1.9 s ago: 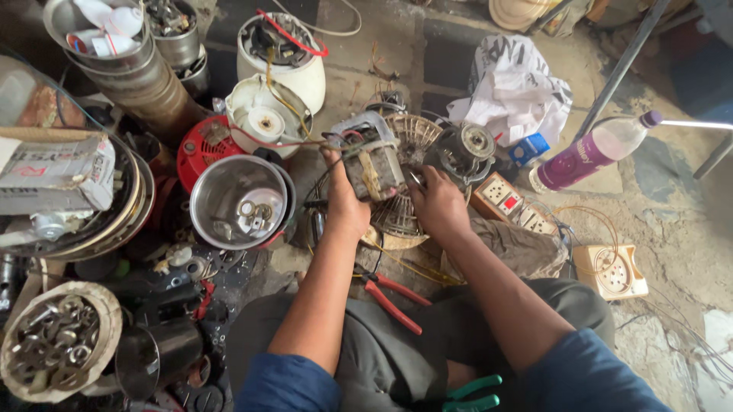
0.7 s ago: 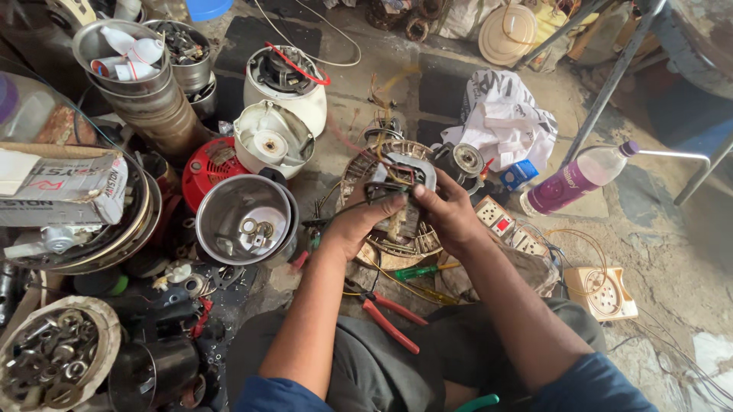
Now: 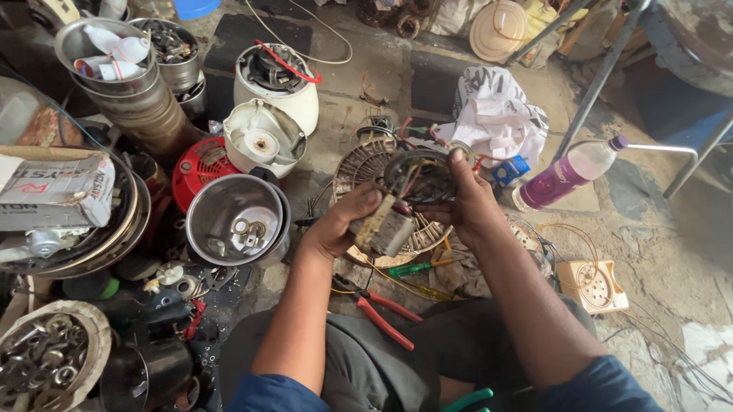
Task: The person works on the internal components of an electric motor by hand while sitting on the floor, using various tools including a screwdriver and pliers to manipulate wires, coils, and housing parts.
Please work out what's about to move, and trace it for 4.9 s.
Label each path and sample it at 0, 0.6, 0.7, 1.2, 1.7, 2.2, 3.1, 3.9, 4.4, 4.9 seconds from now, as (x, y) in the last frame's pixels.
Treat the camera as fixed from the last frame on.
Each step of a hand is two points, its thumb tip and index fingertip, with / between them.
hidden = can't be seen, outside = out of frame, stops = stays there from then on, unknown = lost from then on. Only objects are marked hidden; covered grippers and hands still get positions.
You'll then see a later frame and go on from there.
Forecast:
motor stator with metal end bracket and wires: (403, 200) (386, 194) (382, 184) (365, 183) (364, 176) (365, 176) (366, 174) (409, 180) (404, 181) (378, 172)
left hand: (373, 194)/(397, 188) (350, 173)/(385, 178) (346, 167)/(380, 170) (328, 174)/(361, 169) (324, 176)/(367, 171) (314, 163)/(330, 155) (334, 154)/(342, 149) (415, 193)/(403, 168) (375, 197)/(367, 151) (390, 197)/(367, 163)
right hand: (460, 154)/(432, 163) (403, 127)/(403, 149) (400, 126)/(402, 145) (413, 256)/(406, 253) (372, 248)/(409, 198) (363, 211)/(397, 172) (406, 303)/(406, 287) (449, 175)/(420, 175) (443, 158)/(413, 163) (407, 140)/(395, 166)

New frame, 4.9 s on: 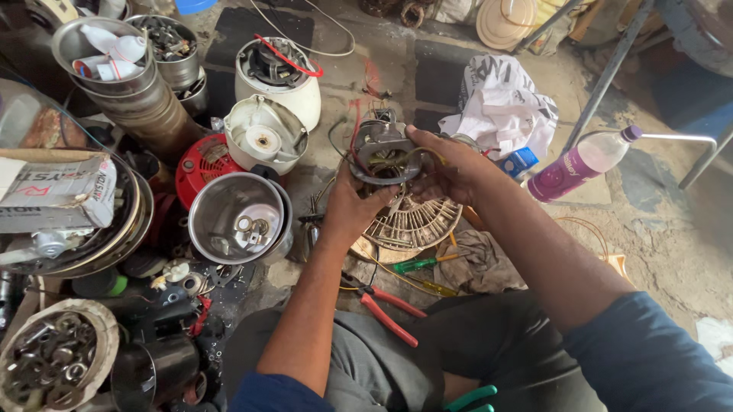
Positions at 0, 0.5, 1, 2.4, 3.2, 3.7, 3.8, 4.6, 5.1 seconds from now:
motor stator with metal end bracket and wires: (384, 162) (377, 155) (368, 156) (378, 147) (373, 156) (368, 153) (368, 156) (361, 152) (362, 151)
motor rotor with shaft: (312, 236) hidden hidden hidden (348, 259) (422, 201) (411, 192) (388, 171) (386, 169)
left hand: (397, 189)/(372, 153) (379, 162)/(359, 157) (367, 159)/(351, 149) (386, 157)/(361, 118) (365, 154)/(357, 130) (367, 160)/(356, 131) (367, 159)/(357, 131) (363, 156)/(353, 130) (361, 156)/(350, 132)
right hand: (413, 129)/(402, 156) (414, 116)/(405, 116) (435, 304)/(431, 288) (307, 209)/(316, 198) (339, 278)/(351, 236) (458, 224)/(457, 205) (441, 208)/(443, 192) (424, 183)/(421, 170) (423, 170)/(416, 167)

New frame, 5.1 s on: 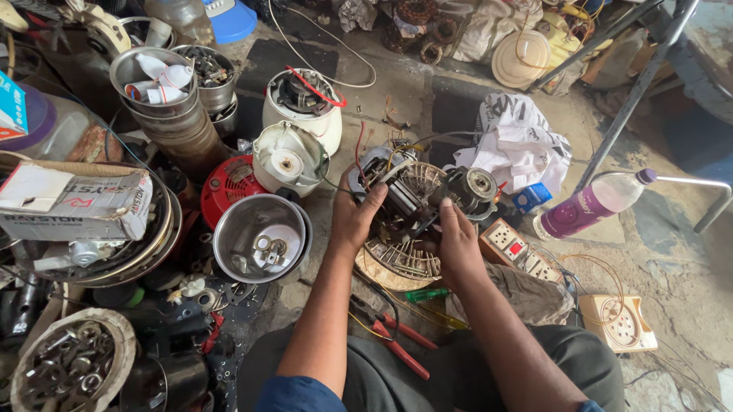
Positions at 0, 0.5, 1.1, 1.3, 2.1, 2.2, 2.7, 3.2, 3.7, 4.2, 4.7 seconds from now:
left hand: (382, 187)/(371, 162) (384, 188)/(372, 162) (361, 178)/(364, 162) stops
right hand: (441, 203)/(433, 199) (422, 223)/(441, 196) (421, 228)/(443, 196) (421, 228)/(439, 197) (446, 209)/(431, 201) (446, 209)/(430, 201) (444, 211)/(433, 199) (449, 207)/(430, 203) (452, 205)/(427, 213) stops

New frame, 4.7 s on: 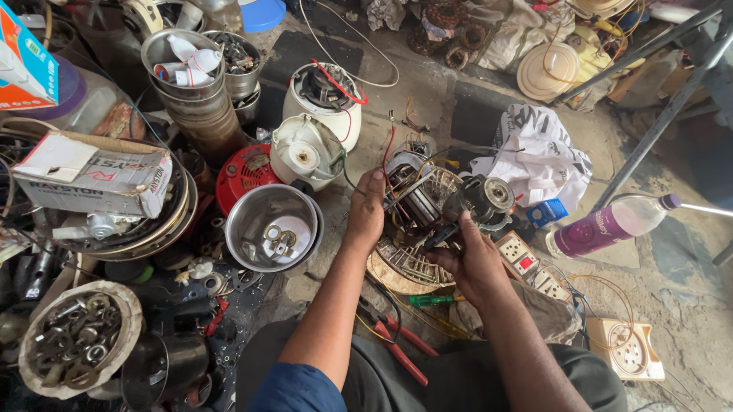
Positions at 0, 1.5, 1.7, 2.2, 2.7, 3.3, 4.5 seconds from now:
motor stator with metal end bracket and wires: (409, 185) (410, 186) (411, 187) (409, 188) (413, 188) (393, 192) (405, 204)
motor rotor with shaft: (420, 206) (423, 208) (422, 209) (422, 210) (427, 216) (462, 256) (435, 326)
left hand: (377, 173)/(392, 170) (379, 173)/(395, 173) (379, 174)/(394, 172) (379, 175)/(395, 173) (385, 177)/(398, 174) (357, 167)/(377, 171) (379, 184)/(371, 161)
right hand: (466, 214)/(441, 216) (454, 227)/(445, 215) (452, 228)/(445, 216) (453, 229)/(443, 218) (451, 238)/(451, 220) (494, 278)/(480, 267) (458, 332)/(457, 306)

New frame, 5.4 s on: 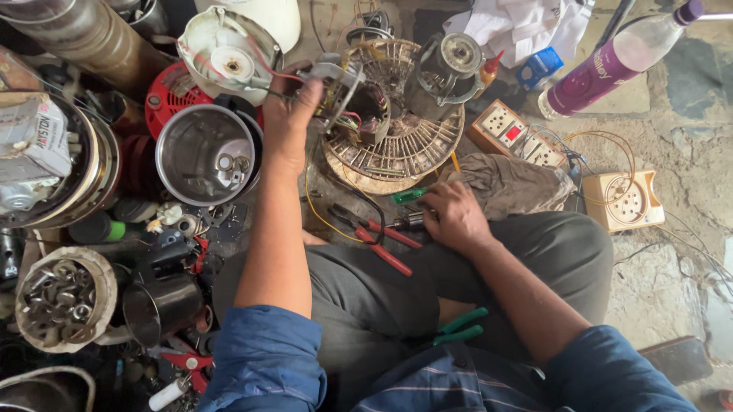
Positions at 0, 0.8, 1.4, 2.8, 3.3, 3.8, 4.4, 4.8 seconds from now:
motor stator with metal end bracket and wires: (341, 101) (331, 109) (311, 92) (303, 91) stops
motor rotor with shaft: (415, 221) (405, 208) stops
dirty brown rag: (515, 187) (502, 183) (506, 156) (515, 162) (687, 90) (434, 88) (457, 167) (457, 167)
green-handled pliers: (458, 327) (458, 327) (458, 327) (458, 327) (458, 327) (458, 327) (458, 327) (426, 315)
left hand: (314, 86)/(308, 67) (284, 88)/(280, 80) (277, 93)/(267, 87) (344, 188)/(338, 185) (411, 189)/(403, 175) (468, 85)/(468, 66) (154, 297)/(139, 294) (241, 336)/(235, 325)
right hand: (426, 214)/(422, 199) (473, 209)/(482, 178) (466, 180)/(481, 161) (486, 180)/(482, 144) outside (505, 148)/(517, 116) (483, 213)/(486, 192) (434, 322)/(437, 306)

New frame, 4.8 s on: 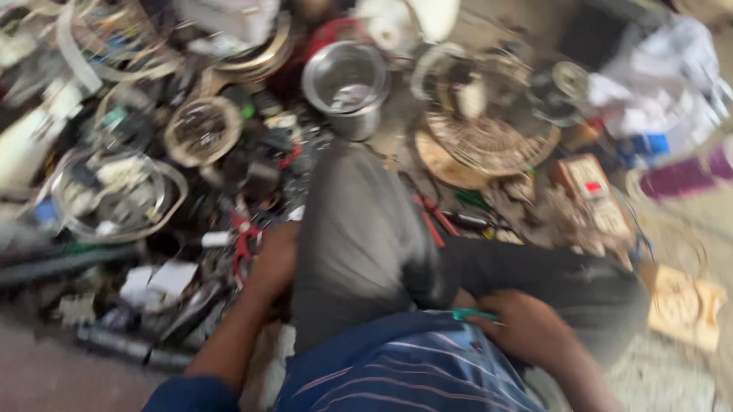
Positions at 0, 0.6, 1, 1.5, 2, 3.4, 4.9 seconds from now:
motor stator with metal end bracket and wires: (452, 82) (452, 82) (452, 82) (452, 82) (452, 82) (546, 54) (531, 62)
green-handled pliers: (470, 315) (609, 267) (499, 244) (481, 232) (494, 225) stops
red-handled wire cutter: (289, 280) (289, 280) (317, 260) (368, 222) (455, 158) (521, 204) (586, 104)
left hand: (305, 246)/(303, 235) (344, 279)/(350, 252) (334, 233)/(331, 231) (320, 227)/(314, 223) (420, 135)/(423, 129) (554, 92)/(528, 24) (509, 60)/(511, 38)
right hand: (476, 323)/(483, 314) (583, 277)/(569, 281) (502, 257)/(514, 255) (471, 248)/(492, 228) (537, 222)/(514, 185) (504, 220)/(498, 202) (567, 134)/(593, 99)

